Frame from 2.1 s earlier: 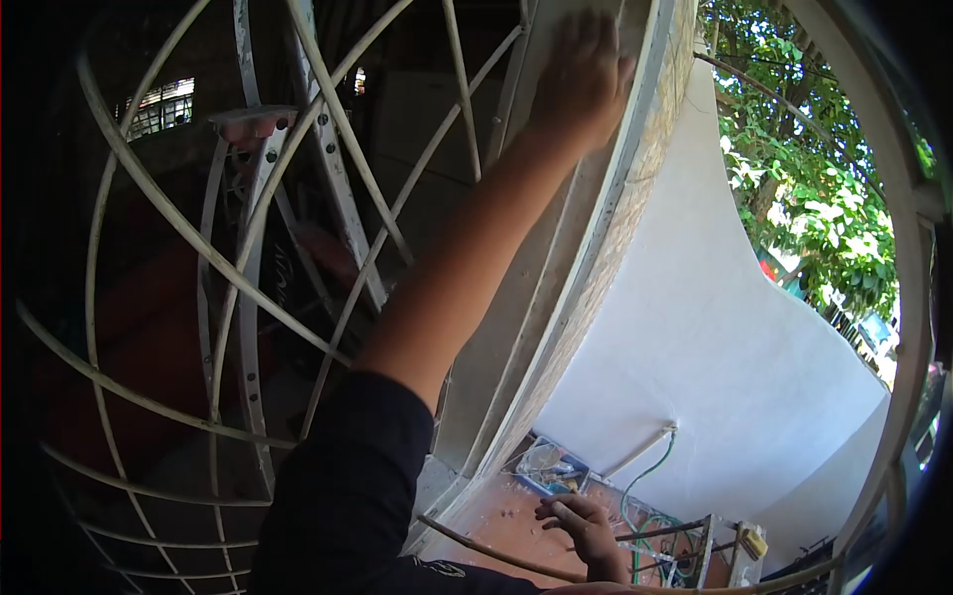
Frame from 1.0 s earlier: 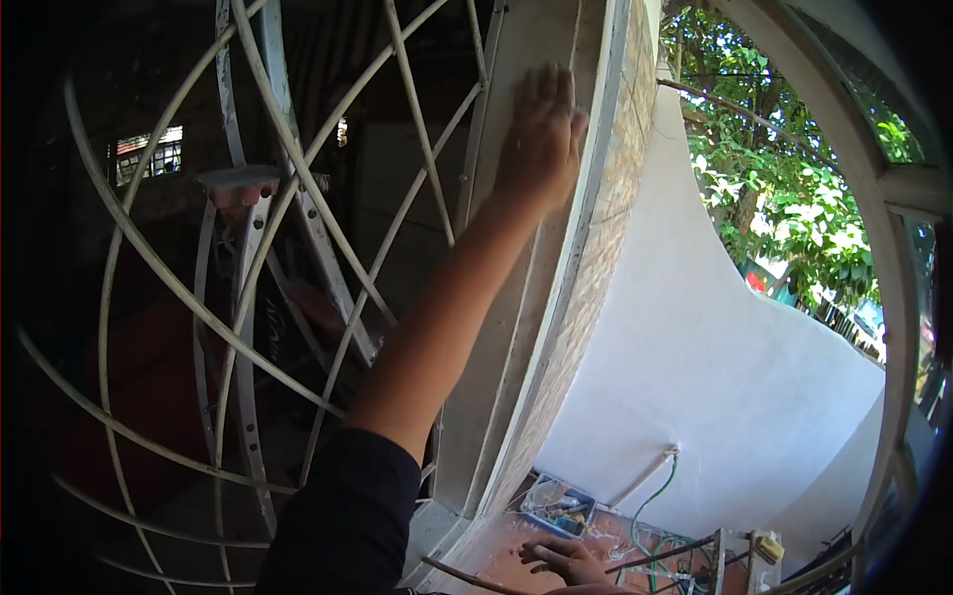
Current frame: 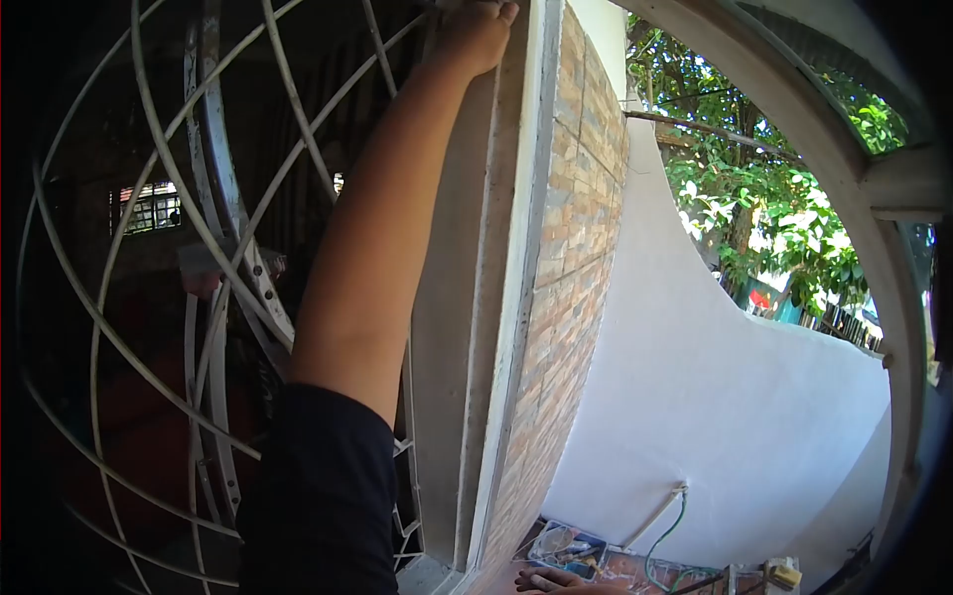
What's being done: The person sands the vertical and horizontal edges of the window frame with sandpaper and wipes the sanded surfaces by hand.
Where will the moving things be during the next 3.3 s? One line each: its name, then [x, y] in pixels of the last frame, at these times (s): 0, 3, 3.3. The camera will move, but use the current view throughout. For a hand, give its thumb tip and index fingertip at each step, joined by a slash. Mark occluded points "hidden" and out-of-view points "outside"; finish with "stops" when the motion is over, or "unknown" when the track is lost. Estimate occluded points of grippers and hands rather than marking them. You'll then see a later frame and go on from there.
left hand: [515, 17]/[499, 13] [510, 62]/[493, 59] [510, 12]/[492, 12]
right hand: [539, 579]/[525, 574] outside outside/[548, 590]

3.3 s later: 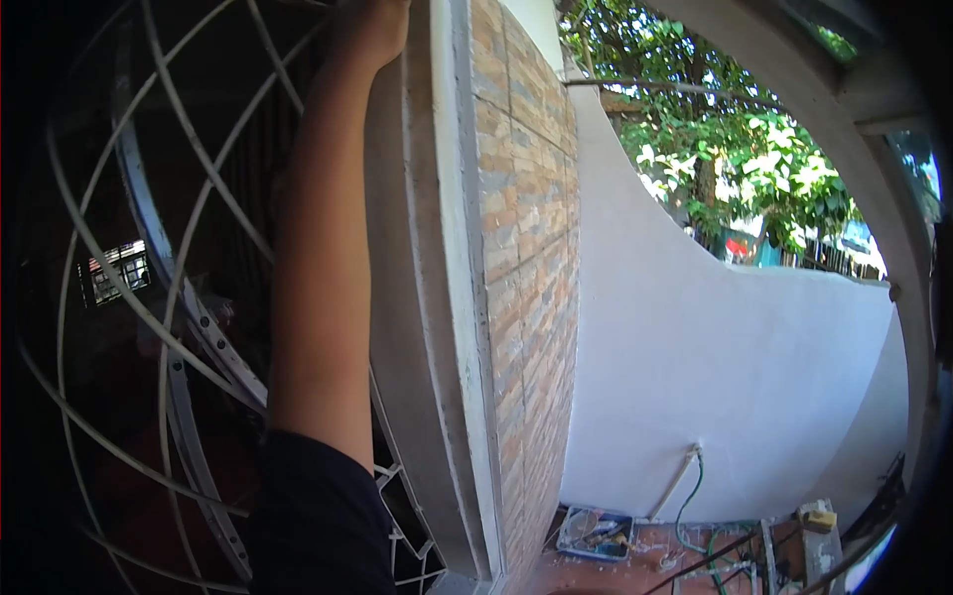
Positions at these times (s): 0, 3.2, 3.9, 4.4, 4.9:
folded piece of sandpaper: hidden hidden hidden [380, 66] [373, 177]

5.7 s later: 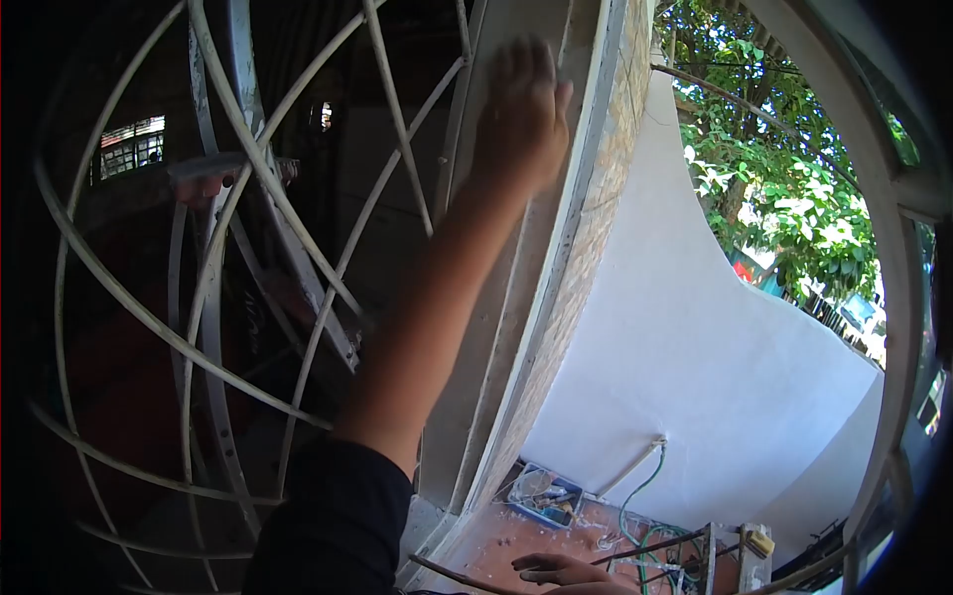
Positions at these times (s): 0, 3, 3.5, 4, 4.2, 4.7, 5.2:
folded piece of sandpaper: [529, 62] hidden hidden hidden [536, 135] [516, 193] [497, 250]

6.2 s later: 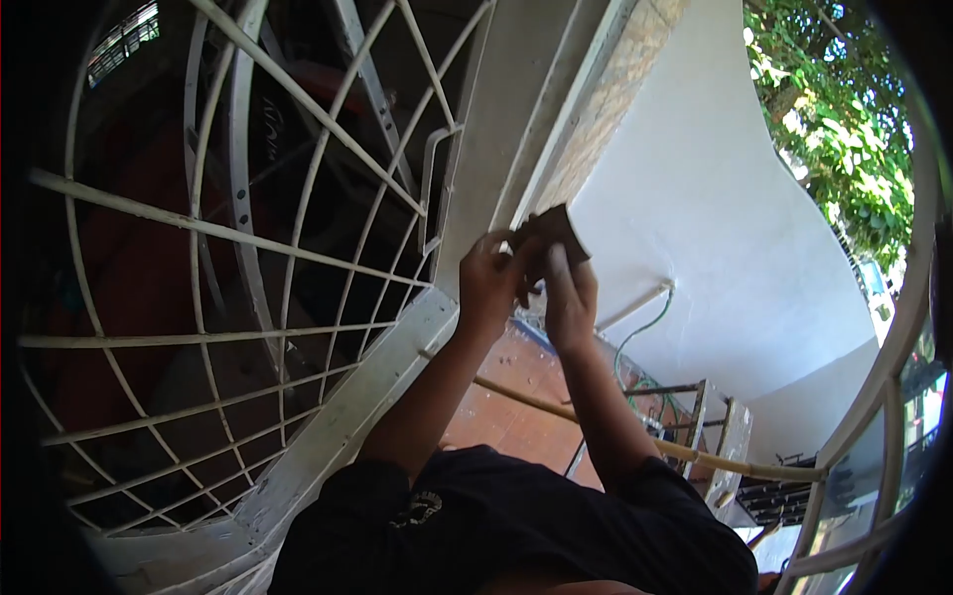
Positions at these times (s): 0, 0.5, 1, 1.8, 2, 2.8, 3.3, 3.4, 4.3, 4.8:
folded piece of sandpaper: [551, 238] [538, 204] outside outside outside hidden hidden hidden hidden hidden
left hand: [534, 242]/[525, 241] [493, 269]/[503, 288] [379, 333]/[392, 326] [194, 115]/[151, 67] [238, 58]/[179, 37] [261, 91]/[217, 44] [265, 98]/[212, 47] [266, 100]/[211, 49] [257, 104]/[217, 52] [254, 102]/[215, 50]
right hand: [557, 249]/[544, 227] [529, 232]/[551, 191] outside outside outside unknown

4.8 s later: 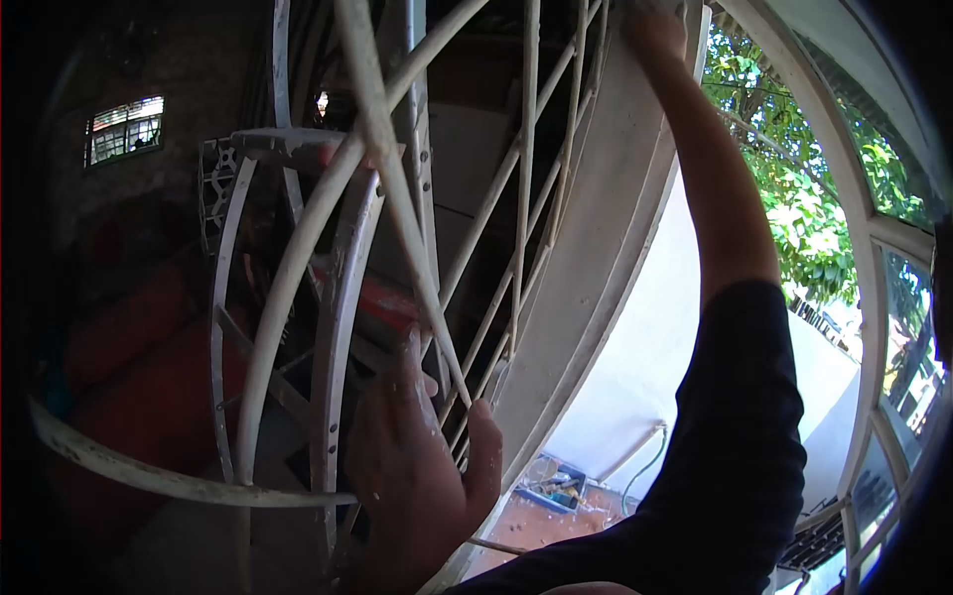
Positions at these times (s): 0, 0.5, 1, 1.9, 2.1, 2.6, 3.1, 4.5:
left hand: [477, 410]/[409, 335] [472, 414]/[410, 335] [473, 418]/[409, 337] [464, 391]/[398, 346] [491, 448]/[430, 392] outside outside outside
right hand: [634, 23]/[626, 3] [626, 9]/outside outside [707, 105]/[698, 71] [755, 289]/[734, 241] outside/[408, 589] outside outside

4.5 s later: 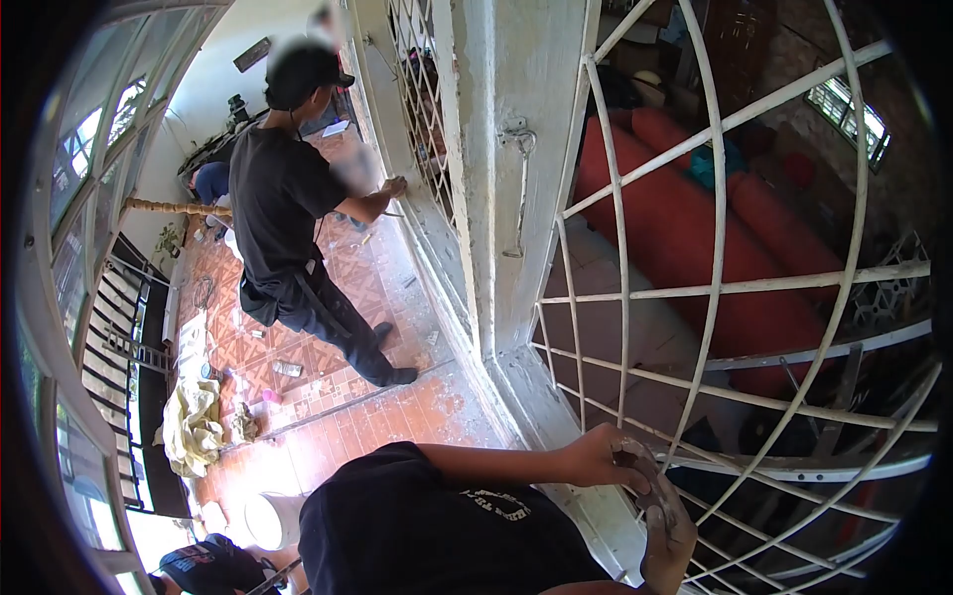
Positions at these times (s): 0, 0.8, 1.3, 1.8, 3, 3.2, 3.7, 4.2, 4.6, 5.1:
folded piece of sandpaper: [649, 479] [636, 452] [638, 463] [640, 474] [640, 518] [642, 516] [648, 512] [648, 501] [634, 485] [635, 478]
left hand: [639, 487]/[651, 472] [639, 467]/[646, 456] [640, 477]/[647, 466] [641, 494]/[649, 483] [637, 522]/[646, 516] [641, 524]/[652, 516] [644, 510]/[657, 507] [643, 502]/[655, 495] [633, 493]/[640, 486] [630, 487]/[643, 477]
right hand: [661, 507]/[659, 475] [644, 501]/[657, 465] [646, 508]/[658, 474] [633, 520]/[658, 486] [619, 547]/[652, 525] [627, 546]/[653, 526] [630, 541]/[660, 515] [630, 533]/[657, 504] [623, 515]/[646, 487] [629, 504]/[644, 474]

